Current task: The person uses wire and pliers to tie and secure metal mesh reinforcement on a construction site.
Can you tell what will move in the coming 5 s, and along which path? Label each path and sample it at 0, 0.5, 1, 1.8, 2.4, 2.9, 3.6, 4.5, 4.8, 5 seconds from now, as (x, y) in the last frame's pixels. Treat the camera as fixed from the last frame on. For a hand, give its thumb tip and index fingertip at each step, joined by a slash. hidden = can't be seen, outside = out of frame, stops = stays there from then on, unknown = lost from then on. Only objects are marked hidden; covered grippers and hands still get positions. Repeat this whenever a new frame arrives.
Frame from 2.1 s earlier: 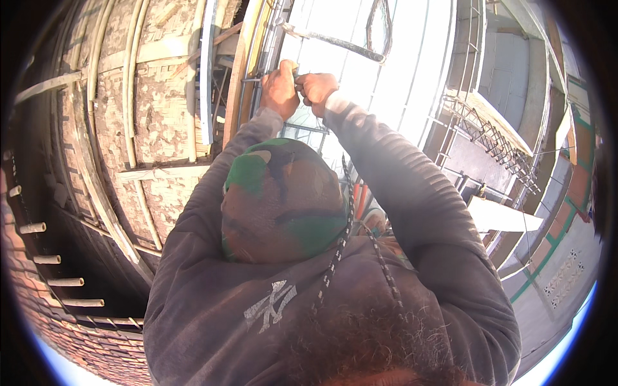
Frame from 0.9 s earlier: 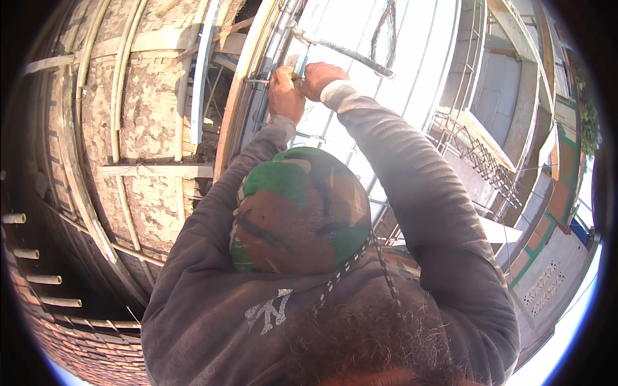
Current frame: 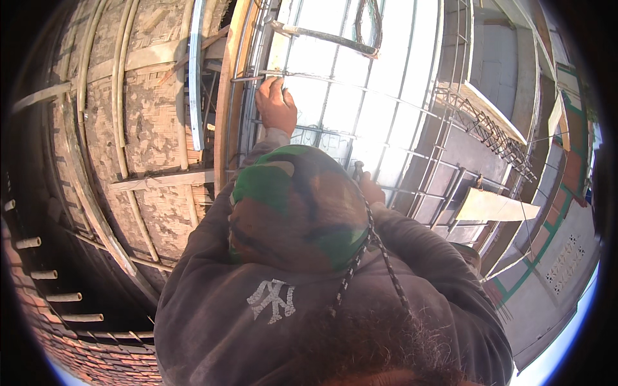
orange-handled pliers: (360, 178) (334, 141) (306, 107) (215, 89) (208, 96) (215, 93) (191, 104) (186, 113) (202, 108) (195, 110)
left hand: (287, 93)/(282, 80) (284, 93)/(282, 77) (287, 91)/(286, 76) (298, 78)/(290, 76) stops
right hand: (350, 187)/(365, 183) (349, 159)/(340, 137) (339, 117)/(337, 116) (325, 55)/(329, 55) (320, 49)/(322, 44) (328, 53)/(333, 48) (317, 56)/(313, 46) (324, 55)/(308, 48) (334, 64)/(323, 54) (327, 52)/(315, 42)

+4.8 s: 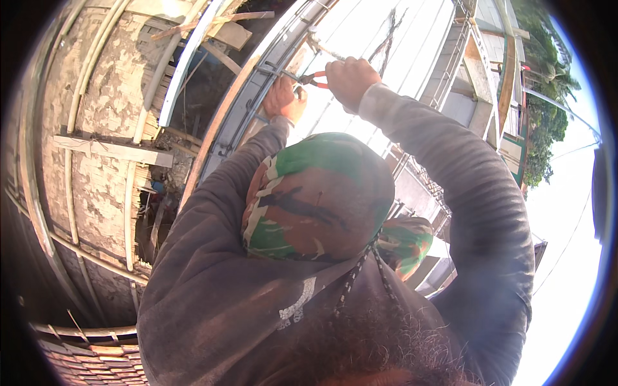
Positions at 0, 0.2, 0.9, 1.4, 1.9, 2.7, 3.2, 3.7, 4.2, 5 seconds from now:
orange-handled pliers: (317, 79) (318, 77) (322, 82) (320, 78) (325, 114) (331, 167) (421, 206) (374, 216) (362, 200) (394, 243)
short piece of tie wire: (296, 87) (296, 86) (305, 82) hidden hidden hidden hidden hidden hidden (395, 207)
left hand: (300, 89)/(290, 81) (301, 89)/(291, 82) (317, 97)/(304, 81) (324, 84)/(320, 72) (331, 85)/(330, 71) (336, 161)/(331, 159) (472, 169)/(463, 175) (397, 179)/(387, 181) (355, 175)/(345, 171) (388, 208)/(378, 202)
right hand: (349, 91)/(342, 79) (347, 79)/(341, 67) (348, 90)/(348, 90) (336, 83)/(337, 79) (343, 87)/(343, 74) (333, 177)/(343, 187) (412, 231)/(398, 216) (367, 229)/(372, 228) (356, 215)/(369, 210) (402, 220)/(399, 214)

